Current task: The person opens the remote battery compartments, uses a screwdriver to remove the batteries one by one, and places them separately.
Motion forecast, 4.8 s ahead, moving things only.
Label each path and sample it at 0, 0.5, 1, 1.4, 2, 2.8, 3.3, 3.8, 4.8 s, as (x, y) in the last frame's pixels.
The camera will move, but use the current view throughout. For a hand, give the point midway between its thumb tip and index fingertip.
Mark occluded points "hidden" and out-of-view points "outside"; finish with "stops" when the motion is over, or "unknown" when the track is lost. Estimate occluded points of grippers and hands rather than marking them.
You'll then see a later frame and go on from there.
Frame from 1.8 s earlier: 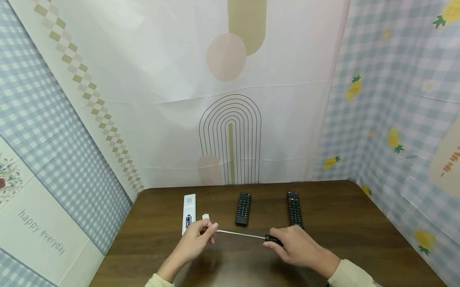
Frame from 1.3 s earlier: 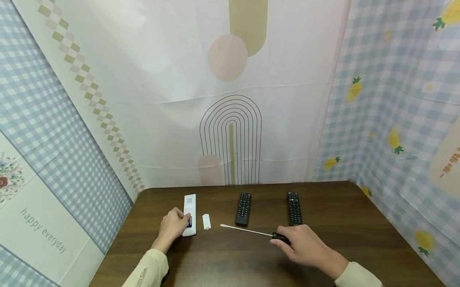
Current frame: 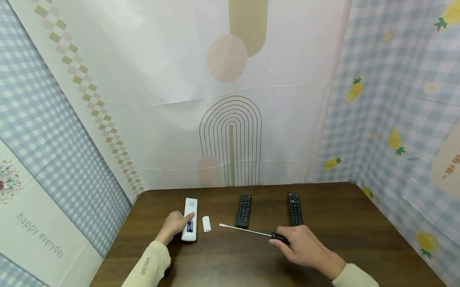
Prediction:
screwdriver with black and yellow handle: (264, 234) (264, 233) (253, 237) (248, 234) (243, 233) (229, 237) stops
white remote control: (190, 219) (198, 214) (200, 207) (197, 203) (195, 203) (185, 208) (179, 210) stops
blue and silver battery: (192, 226) (199, 221) (207, 215) (207, 211) (207, 211) (198, 217) (192, 216) stops
blue and silver battery: (189, 226) (196, 221) (204, 217) (205, 213) (205, 213) (196, 220) (190, 219) stops
left hand: (191, 217) (199, 212) (200, 206) (199, 203) (198, 203) (190, 208) (183, 210) (180, 209) (179, 209)
right hand: (276, 242) (277, 242) (262, 243) (254, 239) (249, 237) (238, 245) (235, 243) stops

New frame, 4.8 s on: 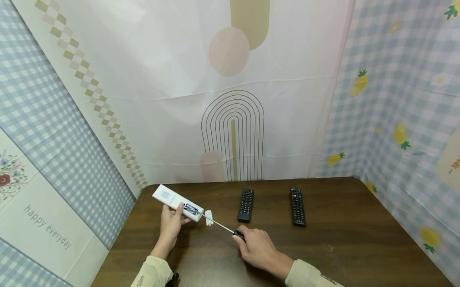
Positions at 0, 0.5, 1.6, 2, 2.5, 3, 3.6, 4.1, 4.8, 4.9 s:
screwdriver with black and yellow handle: (230, 230) (229, 229) (229, 230) (230, 229) (232, 231) (232, 231) (233, 229) (231, 229) (228, 224) (228, 220)
white remote control: (179, 203) (181, 200) (183, 199) (186, 199) (187, 199) (186, 199) (185, 199) (184, 199) (190, 202) (190, 201)
blue and silver battery: (192, 208) (193, 207) (194, 207) (194, 208) (198, 216) (206, 227) stops
blue and silver battery: (190, 210) (191, 209) (192, 210) (192, 210) (193, 209) (194, 209) (194, 210) (195, 209) (200, 212) (202, 210)
left hand: (182, 203) (184, 201) (187, 199) (189, 200) (190, 200) (189, 201) (189, 201) (187, 201) (192, 202) (194, 201)
right hand: (236, 236) (236, 235) (235, 234) (235, 234) (238, 235) (239, 236) (238, 234) (236, 234) (234, 230) (234, 225)

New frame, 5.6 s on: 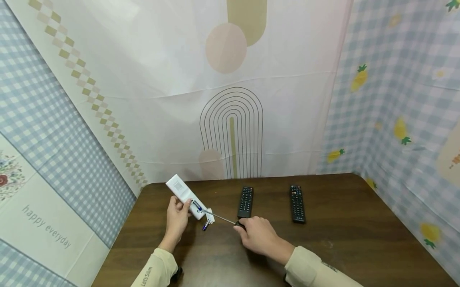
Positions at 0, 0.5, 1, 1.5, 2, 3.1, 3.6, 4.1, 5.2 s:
screwdriver with black and yellow handle: (233, 222) (231, 222) (230, 224) (231, 224) (231, 221) (232, 223) (239, 223) (253, 226) (277, 227)
white remote control: (187, 198) (191, 197) (182, 200) (179, 203) (187, 204) (182, 201) (181, 206) (180, 214) (184, 219)
blue and silver battery: (197, 206) (200, 206) (195, 206) (193, 206) (205, 213) (209, 240) stops
left hand: (189, 199) (194, 198) (186, 200) (182, 202) (189, 204) (186, 202) (182, 204) (182, 211) (181, 222)
right hand: (238, 228) (237, 229) (236, 229) (235, 227) (234, 225) (237, 226) (242, 226) (257, 231) (281, 232)

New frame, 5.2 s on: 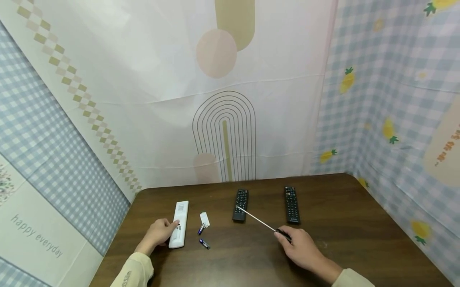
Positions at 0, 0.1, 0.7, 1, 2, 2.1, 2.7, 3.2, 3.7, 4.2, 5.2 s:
screwdriver with black and yellow handle: (272, 228) (275, 227) (327, 213) (336, 214) (344, 210) stops
left hand: (176, 226) (176, 225) (183, 229) (187, 231) (191, 237) (191, 236) (194, 235) (192, 236) (192, 235) (217, 228) (241, 203)
right hand: (275, 233) (279, 232) (330, 221) (339, 221) (349, 221) (348, 219) (309, 218) (302, 226) (300, 227) (294, 225) (296, 219)

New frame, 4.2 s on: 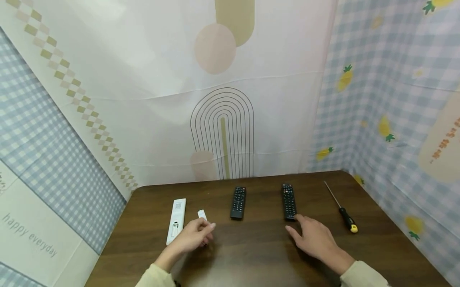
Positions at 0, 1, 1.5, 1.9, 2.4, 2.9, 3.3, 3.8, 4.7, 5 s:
shorter black remote control: (238, 203) (238, 203) (237, 202) (236, 203) (237, 203) (238, 205) (237, 209) (230, 208) (237, 206) (239, 205)
left hand: (215, 226) (239, 201) (237, 201) (238, 202) (239, 207) (241, 205) (239, 207) (235, 201) (240, 198) (243, 197)
right hand: (292, 222) (293, 216) (294, 215) (292, 214) (294, 213) (292, 215) (287, 218) (287, 220) (253, 219) (244, 211)

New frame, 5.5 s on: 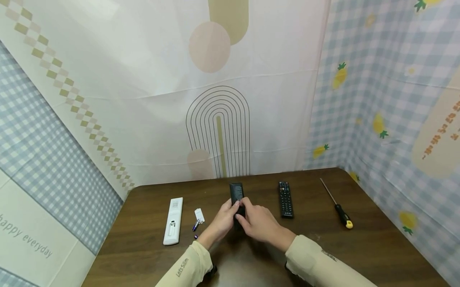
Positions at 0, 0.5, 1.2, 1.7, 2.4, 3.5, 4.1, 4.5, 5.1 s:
black battery cover: (239, 215) (239, 219) (241, 219) (261, 217) (274, 221) (273, 221) (269, 221) (268, 220) (270, 225)
right hand: (240, 211) (240, 213) (240, 215) (257, 213) (268, 216) (268, 217) (265, 216) (266, 220) (266, 228)

